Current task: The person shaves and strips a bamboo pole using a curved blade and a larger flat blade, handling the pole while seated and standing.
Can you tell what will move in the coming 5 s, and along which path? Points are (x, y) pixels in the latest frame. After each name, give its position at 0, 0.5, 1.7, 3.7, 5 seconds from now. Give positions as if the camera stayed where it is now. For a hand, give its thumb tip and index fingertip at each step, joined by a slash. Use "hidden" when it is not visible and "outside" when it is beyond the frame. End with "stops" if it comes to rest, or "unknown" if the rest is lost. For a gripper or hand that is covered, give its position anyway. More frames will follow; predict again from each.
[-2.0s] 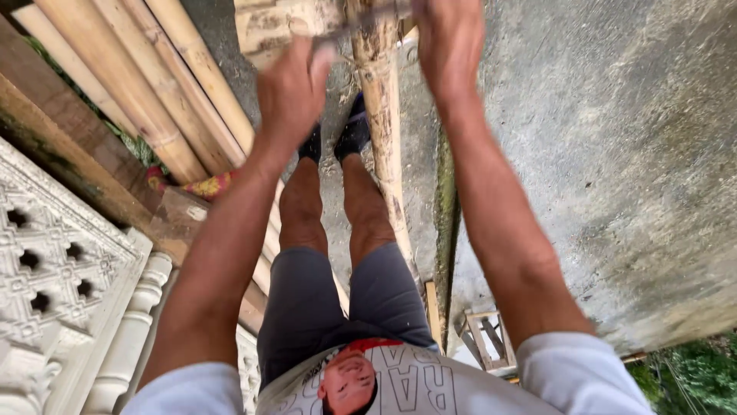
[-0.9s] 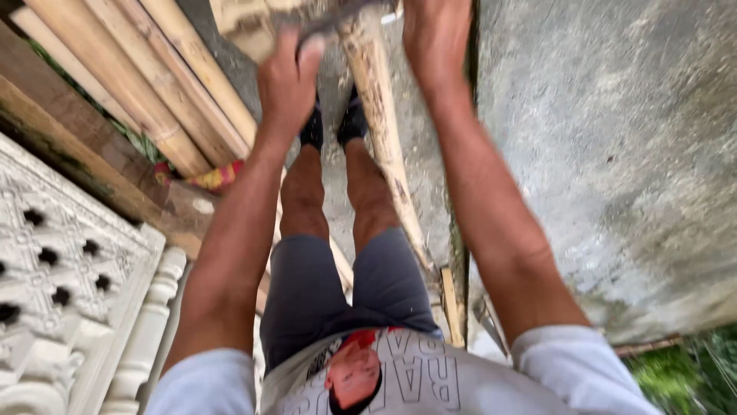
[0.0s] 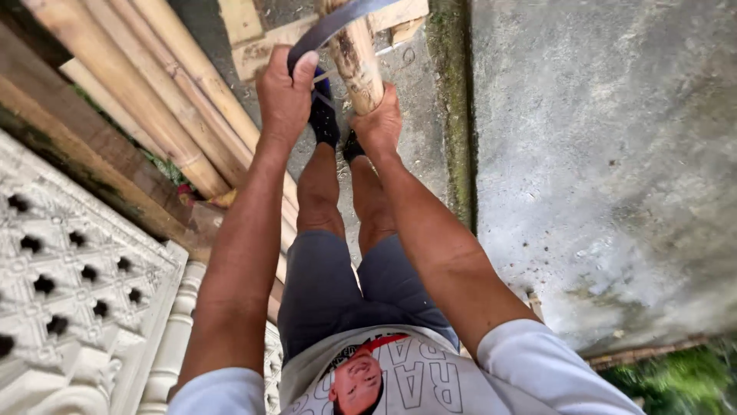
curved dark steel blade: (330, 23) (371, 43) (368, 36) hidden outside
mottled bamboo pole with pointed end: (359, 69) (341, 29) (329, 16) outside outside
left hand: (311, 54)/(305, 64) (350, 72)/(341, 74) (353, 72)/(342, 77) outside outside
right hand: (352, 113)/(378, 83) (348, 99)/(368, 81) (347, 96)/(358, 76) unknown

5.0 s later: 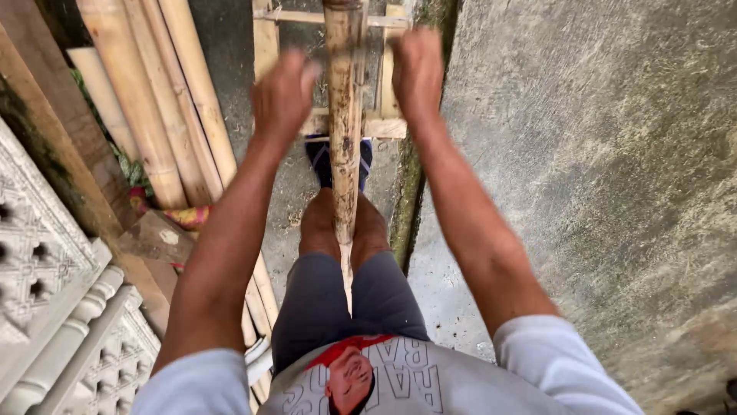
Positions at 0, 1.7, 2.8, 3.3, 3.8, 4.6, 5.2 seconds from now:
curved dark steel blade: (346, 50) (322, 13) (348, 111) (340, 98) (339, 64) (336, 55) (339, 128)
left hand: (310, 67)/(305, 76) (316, 35)/(306, 39) (326, 120)/(320, 119) (319, 114)/(315, 112) (312, 95)/(308, 95) (314, 86)/(306, 86) (320, 126)/(312, 125)

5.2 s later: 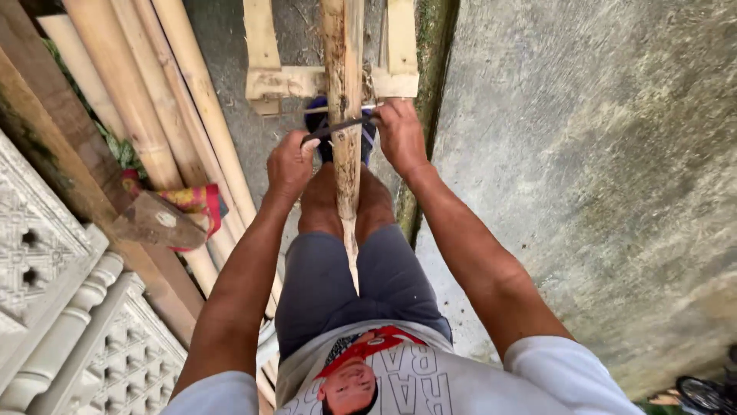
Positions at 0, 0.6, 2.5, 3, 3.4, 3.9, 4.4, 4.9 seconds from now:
curved dark steel blade: (336, 127) (345, 107) outside outside (342, 72) (331, 97) (277, 206) (246, 180)
mottled bamboo pole with pointed end: (344, 92) (344, 92) (344, 92) (344, 92) (341, 70) (345, 130) (344, 207) (344, 207)
left hand: (316, 126)/(308, 125) (322, 126)/(314, 122) outside outside (320, 97)/(309, 95) (312, 127)/(305, 129) (265, 239)/(268, 245) (245, 213)/(249, 219)
right hand: (383, 99)/(378, 97) (384, 95)/(386, 91) outside (345, 23)/outside (333, 163)/(351, 142) (340, 170)/(340, 145) (426, 203)/(428, 188) (417, 168)/(429, 150)

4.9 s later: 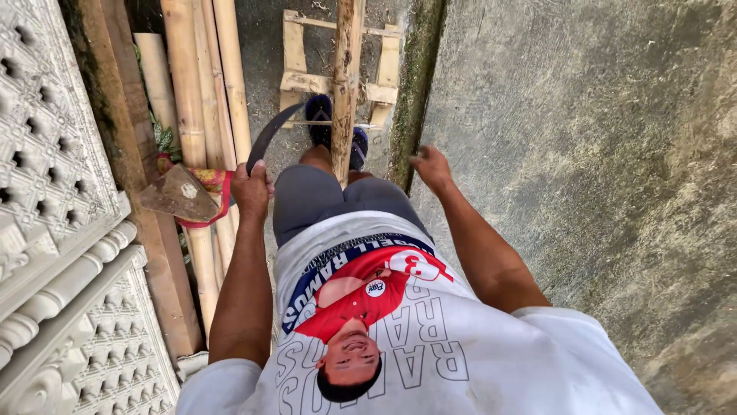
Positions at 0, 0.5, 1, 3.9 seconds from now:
curved dark steel blade: (268, 131) (268, 134) (280, 130) outside
mottled bamboo pole with pointed end: (346, 75) outside outside (357, 10)
left hand: (262, 160)/(264, 168) (265, 163)/(269, 170) (275, 158)/(277, 164) outside
right hand: (410, 158)/(421, 147) (343, 28)/(383, 18) (355, 47)/(380, 29) outside

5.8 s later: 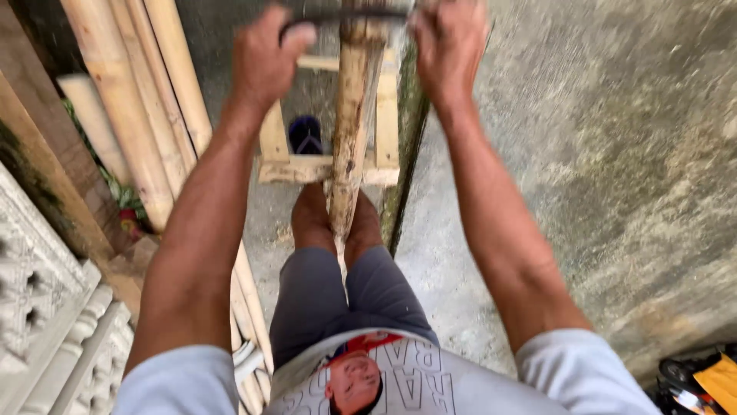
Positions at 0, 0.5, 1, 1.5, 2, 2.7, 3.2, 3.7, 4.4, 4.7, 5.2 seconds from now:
curved dark steel blade: (340, 14) (342, 34) (318, 26) (332, 42) (358, 36) (339, 46) (340, 53) (341, 59) (342, 56) stops
mottled bamboo pole with pointed end: (352, 115) (352, 115) (352, 115) (352, 115) (354, 128) (352, 133) (354, 129) (352, 134) (354, 130) (351, 133) (354, 127)
left hand: (307, 34)/(301, 41) (312, 36)/(296, 33) (312, 45)/(295, 46) (313, 58)/(297, 63) (329, 46)/(314, 41) (336, 65)/(319, 65) (328, 45)/(314, 50) (333, 55)/(320, 59) (332, 65)/(319, 60) (325, 56)/(319, 56) (330, 53)/(319, 46)
right hand: (415, 24)/(420, 31) (417, 20)/(424, 17) (402, 18)/(406, 28) (392, 48)/(409, 37) (327, 152)/(364, 124) stops

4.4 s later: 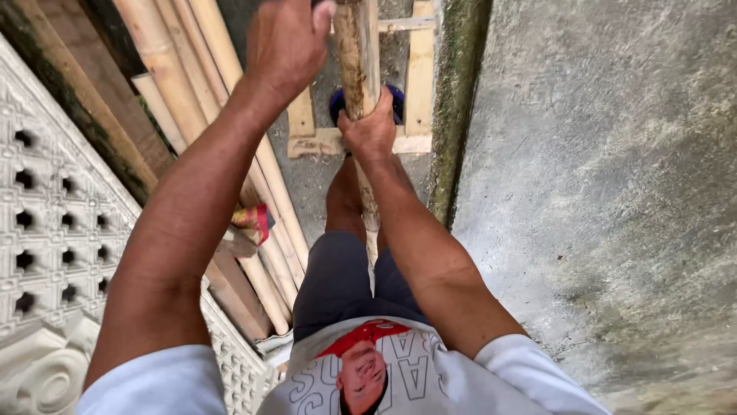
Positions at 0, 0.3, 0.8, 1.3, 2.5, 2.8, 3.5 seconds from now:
mottled bamboo pole with pointed end: (362, 83) (358, 87) (360, 80) (363, 80) (367, 82) (366, 80) (368, 68)
left hand: (324, 6)/(312, 2) outside outside outside/(308, 11) outside/(310, 2) (325, 2)/(315, 12) outside
right hand: (341, 115)/(380, 87) (338, 117)/(377, 85) (339, 113)/(377, 84) (342, 124)/(381, 92) (347, 116)/(383, 84) (349, 119)/(384, 85) (351, 115)/(387, 68)

